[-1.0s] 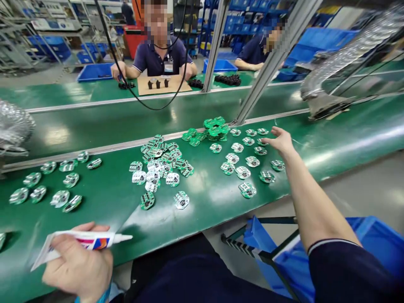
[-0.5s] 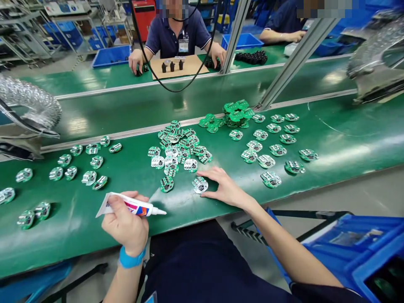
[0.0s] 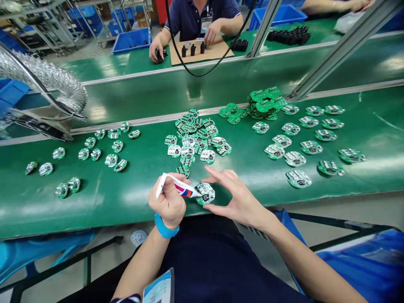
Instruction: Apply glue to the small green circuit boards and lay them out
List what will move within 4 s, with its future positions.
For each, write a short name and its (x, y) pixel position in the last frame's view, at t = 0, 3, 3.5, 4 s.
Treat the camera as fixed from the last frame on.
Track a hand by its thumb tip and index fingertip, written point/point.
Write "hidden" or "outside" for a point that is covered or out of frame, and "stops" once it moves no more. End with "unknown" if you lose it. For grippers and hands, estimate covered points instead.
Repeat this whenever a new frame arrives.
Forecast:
white glue tube: (179, 187) hidden hidden (143, 187)
small green circuit board: (205, 194) (247, 182) (364, 129) hidden
right hand: (206, 203)/(206, 165) (232, 191)/(245, 152) (352, 133)/(389, 112) (314, 124)/(322, 108)

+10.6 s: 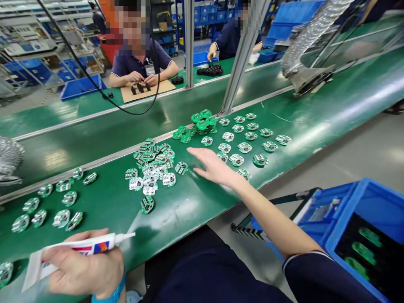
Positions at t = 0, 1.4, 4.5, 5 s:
white glue tube: (79, 249) (139, 224) hidden hidden
small green circuit board: (181, 167) (161, 219) (233, 154) (298, 131)
left hand: (44, 253)/(90, 246) (131, 219)/(145, 219) unknown
right hand: (199, 166)/(189, 150) (164, 225)/(150, 199) (222, 158)/(238, 126) (294, 132)/(319, 122)

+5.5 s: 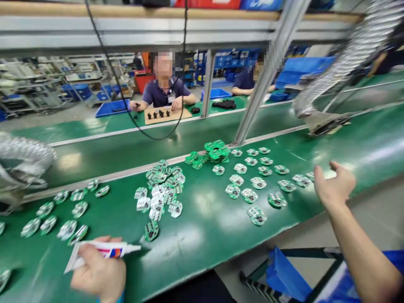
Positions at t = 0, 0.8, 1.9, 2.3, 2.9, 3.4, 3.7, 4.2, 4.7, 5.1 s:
white glue tube: (104, 251) (109, 254) (133, 253) (132, 254) (131, 257) (138, 250) (134, 248) (133, 250) (146, 254) (136, 248)
small green circuit board: (175, 209) (167, 225) (153, 251) stops
left hand: (89, 238)/(110, 241) (88, 246)/(114, 242) (128, 246)/(140, 245) (126, 247)/(139, 246) (127, 251)/(133, 249) (132, 244)/(140, 244) (130, 244)/(138, 242) (121, 244)/(134, 245) (144, 249)/(147, 246) (129, 244)/(138, 240)
right hand: (313, 161)/(318, 156) (172, 230)/(166, 204) (163, 255)/(153, 223) (162, 256)/(152, 224) (163, 256)/(153, 223) (162, 258)/(151, 225) (162, 258)/(151, 224) (162, 258)/(155, 221) (163, 258)/(157, 219) (160, 258)/(157, 217)

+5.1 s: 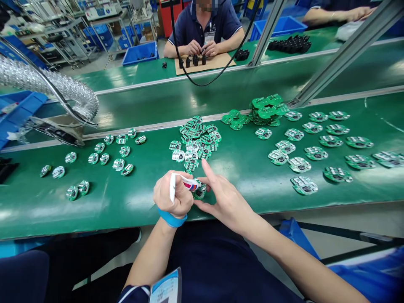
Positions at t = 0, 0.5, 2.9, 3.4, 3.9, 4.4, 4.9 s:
white glue tube: (183, 183) (189, 183) hidden (160, 169) (190, 156) (201, 146) (211, 146)
small green circuit board: (199, 189) (201, 191) hidden hidden (365, 122) stops

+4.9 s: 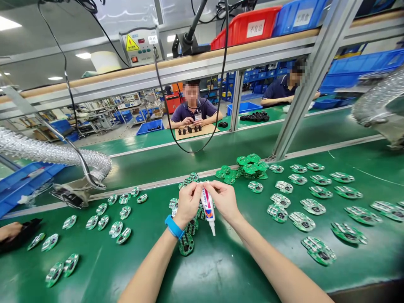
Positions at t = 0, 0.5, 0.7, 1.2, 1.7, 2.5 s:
white glue tube: (208, 206) (204, 201) (203, 200) (205, 202) (204, 197) (202, 203)
left hand: (203, 183)/(199, 197) (203, 182)/(200, 192) stops
right hand: (203, 184)/(202, 190) (203, 183)/(202, 182) (203, 182)/(202, 181) (204, 183)/(200, 182) (205, 181)/(202, 177) (203, 184)/(201, 186)

